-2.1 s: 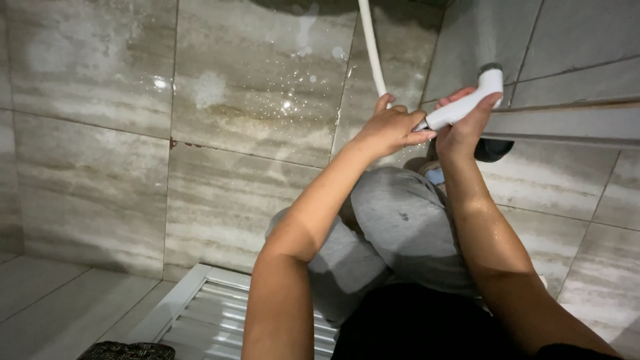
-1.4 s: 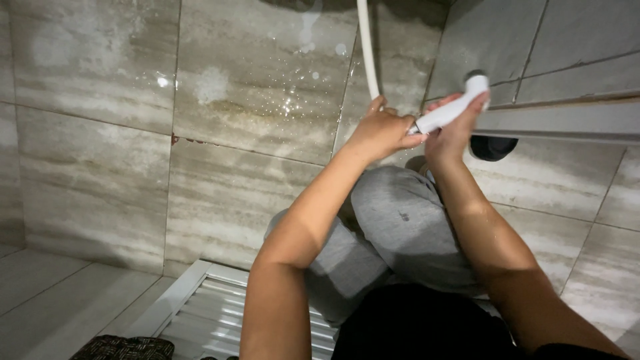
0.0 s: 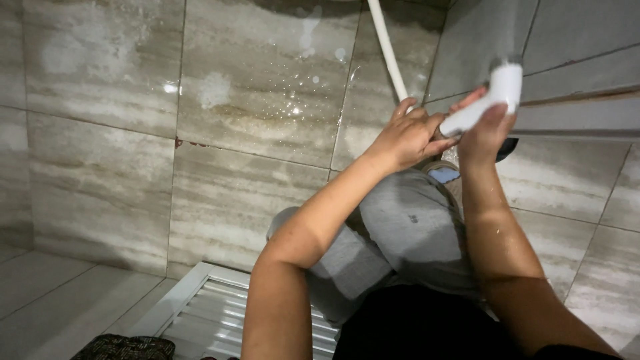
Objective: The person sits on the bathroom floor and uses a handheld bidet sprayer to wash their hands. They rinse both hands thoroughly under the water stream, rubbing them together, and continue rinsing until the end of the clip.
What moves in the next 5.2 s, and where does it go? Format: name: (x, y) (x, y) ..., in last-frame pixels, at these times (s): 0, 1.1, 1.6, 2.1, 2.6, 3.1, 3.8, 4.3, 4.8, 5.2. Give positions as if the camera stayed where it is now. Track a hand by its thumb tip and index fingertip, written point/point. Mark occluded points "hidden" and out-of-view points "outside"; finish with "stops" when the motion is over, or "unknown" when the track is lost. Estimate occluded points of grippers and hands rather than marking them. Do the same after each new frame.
white handheld bidet sprayer with hose: (490, 103) (471, 87) (462, 36) (325, 160) (378, 179) (346, 128) (298, 122) (288, 83) (281, 103) (284, 125)
left hand: (454, 143)/(444, 122) (450, 136)/(449, 89) (506, 84)/(503, 63) (416, 104)/(386, 83) (332, 148)/(331, 138) (355, 129)/(358, 119) (321, 170)/(318, 158) (311, 175)/(306, 159) (310, 172)/(306, 156) (312, 167)/(307, 149)
right hand: (506, 106)/(480, 92) (465, 112)/(453, 91) (435, 102)/(461, 64) (334, 193)/(340, 149) (392, 200)/(392, 172) (350, 156)/(361, 124) (299, 153)/(314, 118) (282, 112)/(303, 85) (282, 132)/(297, 104) (289, 158)/(294, 124)

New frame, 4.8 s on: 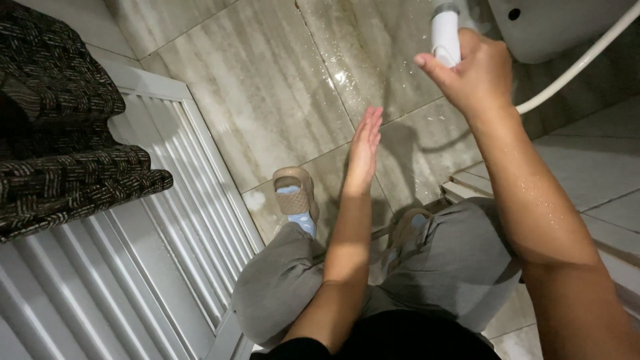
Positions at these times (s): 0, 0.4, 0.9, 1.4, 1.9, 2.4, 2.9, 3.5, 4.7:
white handheld bidet sprayer with hose: (446, 42) (432, 59) (478, 32) (494, 31) (499, 32) (514, 27) (497, 9) (547, 10) (526, 21)
left hand: (366, 119)/(371, 106) (372, 117)/(379, 102) (375, 116)/(382, 102) (378, 116)/(385, 101) (411, 104)/(419, 87) (468, 64)/(496, 29) (515, 40)/(504, 39) (559, 71)/(542, 41) (543, 80)/(519, 38)
right hand: (418, 62)/(450, 59) (404, 85)/(435, 68) (444, 52)/(468, 54) (460, 54)/(482, 55) (465, 55)/(493, 59) (480, 47)/(495, 45) (470, 23)/(482, 28) (536, 18)/(525, 29) (508, 39)/(500, 39)

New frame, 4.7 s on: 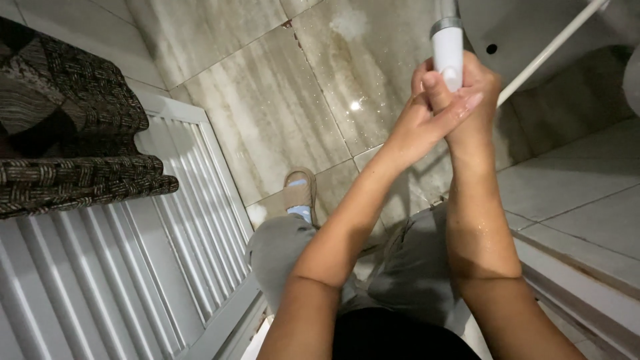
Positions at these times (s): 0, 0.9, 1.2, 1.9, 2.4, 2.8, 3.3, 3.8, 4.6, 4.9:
white handheld bidet sprayer with hose: (449, 58) (427, 71) (390, 97) (361, 131) (366, 110) (351, 154) (330, 128) (342, 110) (364, 73) (412, 39)
left hand: (470, 103)/(457, 71) (449, 96)/(436, 76) (402, 105)/(409, 96) (374, 139)/(377, 136) (390, 124)/(394, 132) (379, 159)/(368, 152) (362, 136)/(341, 108) (387, 128)/(344, 85) (414, 98)/(379, 59) (442, 87)/(409, 35)
right hand: (423, 72)/(433, 72) (405, 76)/(430, 86) (368, 109)/(402, 115) (344, 153)/(372, 136) (344, 132)/(375, 120) (338, 179)/(364, 158) (315, 158)/(340, 130) (333, 140)/(349, 109) (367, 94)/(375, 67) (400, 68)/(403, 49)

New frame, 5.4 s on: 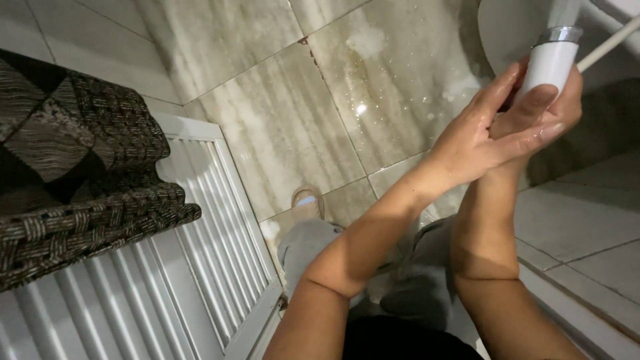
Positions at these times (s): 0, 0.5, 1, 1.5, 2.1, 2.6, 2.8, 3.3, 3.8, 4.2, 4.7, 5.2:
white handheld bidet sprayer with hose: (550, 68) (513, 57) (535, 65) (510, 74) (464, 76) (418, 110) (407, 116) (397, 123) (395, 129) (392, 138) (372, 156) (349, 172)
left hand: (539, 137)/(517, 67) (535, 109)/(501, 65) (548, 127)/(514, 61) (542, 136)/(503, 76) (487, 122)/(460, 82) (465, 141)/(422, 97) (454, 146)/(405, 101) (447, 153)/(422, 125) (444, 157)/(423, 133) (440, 161)/(406, 125) (421, 182)/(389, 142) (388, 192)/(362, 148)
right hand: (546, 96)/(516, 75) (513, 63)/(496, 76) (513, 76)/(500, 73) (490, 86)/(486, 84) (450, 83)/(463, 97) (404, 127)/(422, 116) (392, 135)/(416, 124) (383, 147)/(399, 126) (381, 152)/(401, 132) (384, 159)/(400, 137) (364, 181)/(375, 156) (342, 195)/(357, 175)

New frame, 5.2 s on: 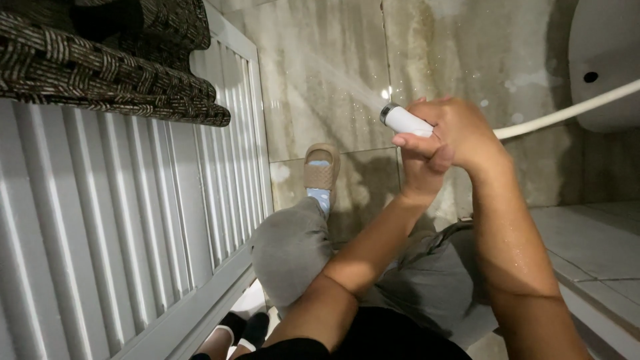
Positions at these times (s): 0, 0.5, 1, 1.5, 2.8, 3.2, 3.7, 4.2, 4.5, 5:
white handheld bidet sprayer with hose: (408, 122) (381, 129) (389, 166) (391, 147) (497, 77) (503, 56) (502, 42) (488, 47) (492, 51) (489, 52)
left hand: (451, 152)/(428, 101) (406, 141)/(392, 127) (401, 164)/(411, 158) (407, 153)/(408, 152) (401, 40)/(402, 36) outside (443, 20)/outside (511, 112)/(496, 65) (528, 116)/(504, 64) (522, 121)/(503, 69)
right hand: (394, 144)/(414, 129) (368, 147)/(393, 139) (382, 181)/(404, 172) (381, 164)/(406, 152) (469, 96)/(504, 91) (485, 71)/(507, 76) (485, 59)/(506, 67) (469, 67)/(493, 70) (475, 71)/(500, 76) (472, 71)/(496, 79)

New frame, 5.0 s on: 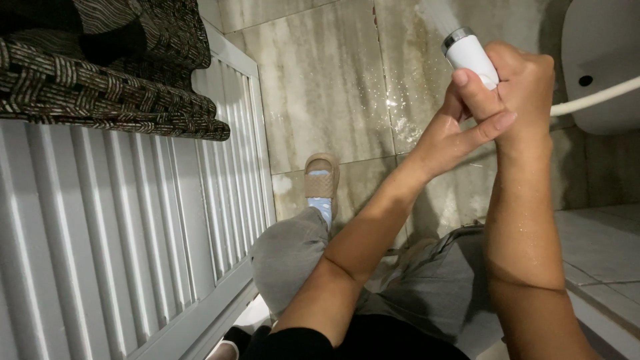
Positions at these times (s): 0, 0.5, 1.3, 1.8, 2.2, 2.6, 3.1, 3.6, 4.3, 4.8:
white handheld bidet sprayer with hose: (471, 60) (469, 63) (450, 88) (463, 87) (549, 85) (620, 86) (603, 90) (531, 91) (523, 105) (513, 111)
left hand: (506, 123)/(487, 75) (509, 126)/(482, 74) (500, 142)/(476, 97) (508, 142)/(487, 97) (573, 165)/(553, 105) (598, 173)/(593, 108) (605, 176)/(577, 108) (557, 162)/(531, 111) (548, 177)/(529, 106) (538, 184)/(512, 90)
right hand: (455, 78)/(480, 84) (455, 82)/(482, 87) (434, 104)/(458, 100) (445, 99)/(472, 102) (525, 91)/(551, 106) (612, 94)/(606, 124) (600, 102)/(588, 112) (514, 105)/(529, 111) (511, 124)/(519, 106) (503, 134)/(512, 112)

